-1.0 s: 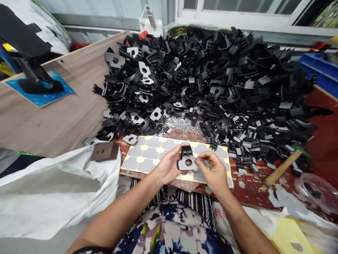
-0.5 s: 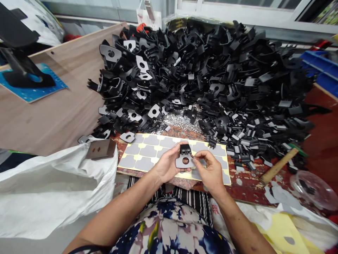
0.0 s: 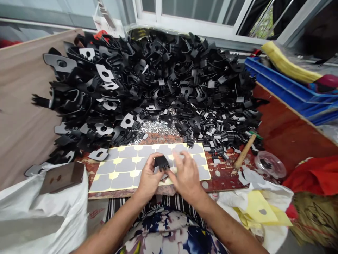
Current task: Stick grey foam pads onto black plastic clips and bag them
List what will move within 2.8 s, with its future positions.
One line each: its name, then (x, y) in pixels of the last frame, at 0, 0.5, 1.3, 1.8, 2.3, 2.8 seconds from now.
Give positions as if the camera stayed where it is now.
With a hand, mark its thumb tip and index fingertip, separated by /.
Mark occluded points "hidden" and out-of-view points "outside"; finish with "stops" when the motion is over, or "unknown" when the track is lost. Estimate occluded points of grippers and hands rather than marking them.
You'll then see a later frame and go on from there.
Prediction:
black plastic clip: hidden hidden (149, 151) (162, 162) stops
right hand: (170, 169)/(171, 153) (182, 130)/(182, 131) (174, 174)/(171, 174) (175, 162)/(176, 159) (171, 162)/(172, 161) (169, 166)/(166, 162)

